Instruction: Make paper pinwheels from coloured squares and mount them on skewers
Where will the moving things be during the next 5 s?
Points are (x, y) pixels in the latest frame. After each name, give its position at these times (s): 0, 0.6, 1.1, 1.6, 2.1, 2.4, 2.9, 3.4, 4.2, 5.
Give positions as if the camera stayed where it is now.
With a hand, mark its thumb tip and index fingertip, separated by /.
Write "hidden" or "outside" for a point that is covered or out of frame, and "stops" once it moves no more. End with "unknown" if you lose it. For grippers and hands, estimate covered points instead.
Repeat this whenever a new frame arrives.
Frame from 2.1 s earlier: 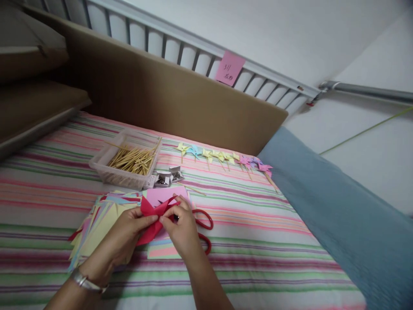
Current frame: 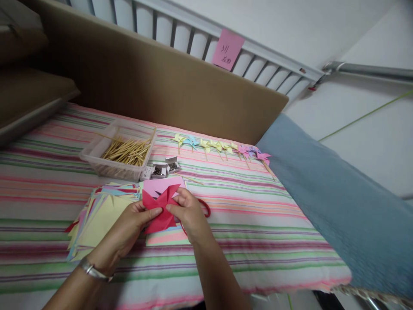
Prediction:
red paper pinwheel: (161, 208) (161, 208) (152, 202) (149, 202) (154, 205) (154, 207) (154, 208) (152, 206) (138, 192) (143, 197)
left hand: (165, 209)/(168, 201) (163, 208)/(166, 203) (155, 200)/(154, 198) (153, 200)/(151, 197) (158, 204)/(158, 200) (159, 204)/(160, 200) (159, 206)/(159, 202) (158, 204)/(158, 201) (141, 197)/(140, 192) (146, 198)/(144, 197)
right hand: (166, 205)/(169, 193) (165, 205)/(169, 194) (167, 202)/(167, 187) (160, 210)/(156, 209) (162, 206)/(161, 208) (163, 206)/(161, 209) (162, 206)/(161, 208) (158, 209)/(162, 200) (186, 191)/(182, 191) (183, 197)/(177, 199)

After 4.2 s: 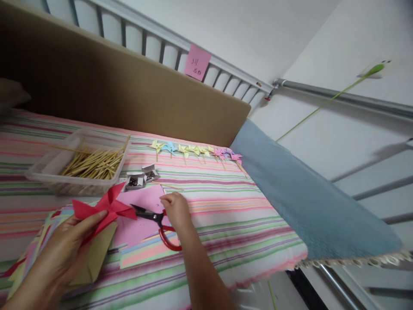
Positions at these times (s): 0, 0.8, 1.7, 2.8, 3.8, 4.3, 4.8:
red paper pinwheel: (106, 209) (112, 214) (112, 215) (120, 218) (120, 220) (124, 222) (125, 224)
left hand: (110, 214)/(109, 209) (116, 215)/(114, 213) (115, 215)/(114, 213) (124, 215)/(127, 211) (126, 217)/(129, 212) (130, 221)/(134, 215) (130, 220)/(135, 214)
right hand: (164, 200)/(160, 200) (161, 206)/(155, 210) (162, 207)/(156, 211) (130, 220)/(124, 222) (129, 221)/(128, 222) (129, 223)/(132, 223) (129, 223)/(132, 223)

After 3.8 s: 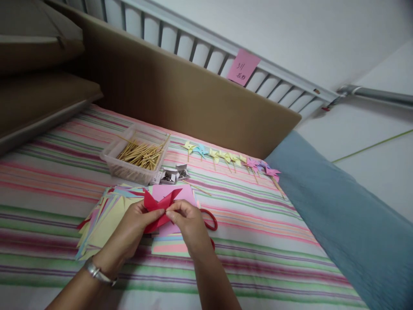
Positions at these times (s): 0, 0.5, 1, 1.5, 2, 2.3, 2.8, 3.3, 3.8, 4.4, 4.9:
red paper pinwheel: (161, 209) (164, 212) (165, 214) (164, 213) (160, 211) (162, 212) (159, 212) (165, 227) (167, 217) (160, 216) (162, 217)
wooden skewer: (202, 190) (202, 190) (202, 190) (202, 190) (202, 190) (202, 190) (197, 180) (176, 202) (173, 205) (169, 206) (167, 207)
left hand: (168, 208)/(169, 203) (170, 212)/(172, 207) (169, 212)/(172, 207) (171, 212)/(172, 208) (168, 211)/(165, 209) (168, 212)/(165, 213) (165, 212)/(161, 214) (172, 224)/(169, 223) (170, 214)/(171, 216) (161, 213)/(165, 213) (158, 212)/(166, 212)
right hand: (168, 212)/(167, 212) (168, 214)/(170, 214) (169, 214)/(171, 215) (169, 214)/(170, 213) (176, 210)/(174, 208) (207, 191)/(202, 188) (203, 186)/(200, 186) (179, 206)/(179, 209) (175, 211)/(177, 211) (172, 212)/(173, 214) (172, 215)/(172, 214)

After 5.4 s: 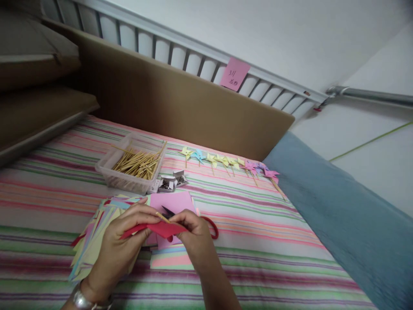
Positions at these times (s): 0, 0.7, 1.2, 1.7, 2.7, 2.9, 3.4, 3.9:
red paper pinwheel: (159, 229) (156, 224) (156, 224) (156, 222) (155, 198) (163, 190) (151, 193) (147, 195)
wooden skewer: (165, 218) hidden hidden hidden (166, 217) (169, 210) (156, 217) (152, 220)
silver thumbtack: hidden hidden hidden hidden (155, 197) (163, 189) (151, 193) (147, 195)
right hand: (169, 226)/(169, 225) (172, 224)/(164, 217) (164, 222)/(165, 210) (169, 223)/(163, 218) (169, 221)/(170, 224) (172, 215)/(172, 218) (159, 224)/(160, 224) (156, 228)/(156, 229)

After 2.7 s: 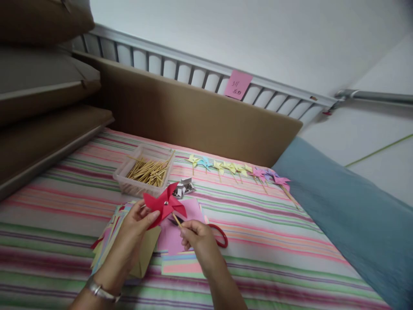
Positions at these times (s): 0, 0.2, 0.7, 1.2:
red paper pinwheel: (166, 204) (173, 196) (162, 200) (158, 202)
wooden skewer: (177, 221) (180, 215) (170, 221) (166, 224)
silver thumbtack: (166, 203) (173, 195) (162, 200) (158, 202)
left hand: (160, 209)/(156, 199) (159, 209)/(152, 199) (162, 212)/(162, 210) (161, 213)/(157, 215)
right hand: (179, 227)/(180, 230) (181, 221)/(182, 224) (170, 229)/(171, 230) (167, 233)/(166, 234)

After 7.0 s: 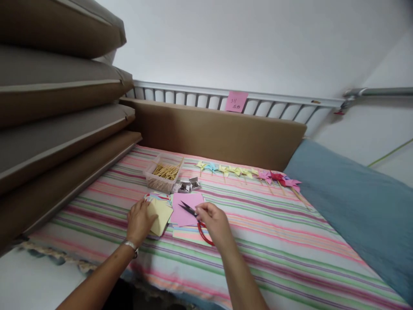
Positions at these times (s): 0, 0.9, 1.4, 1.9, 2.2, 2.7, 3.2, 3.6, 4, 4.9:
yellow paper square: (160, 216) (160, 216) (155, 215) (156, 215) (156, 215) (157, 216) (158, 214) (158, 205) (180, 203) (174, 193)
left hand: (154, 213)/(150, 203) (152, 212)/(150, 205) (149, 202)/(149, 202) (151, 203)/(150, 201) (151, 202)/(151, 201) (154, 206)/(152, 201) (156, 210)/(154, 214) (156, 202)/(156, 203) (169, 196)/(175, 197) (176, 193)/(175, 190)
right hand: (199, 210)/(197, 214) (164, 216)/(163, 211) (165, 218)/(164, 212) (165, 219)/(164, 212) (165, 219)/(164, 212) (165, 220)/(164, 212) (165, 219)/(163, 211) (179, 199)/(182, 195) (188, 203)/(187, 202) (188, 204)/(185, 194)

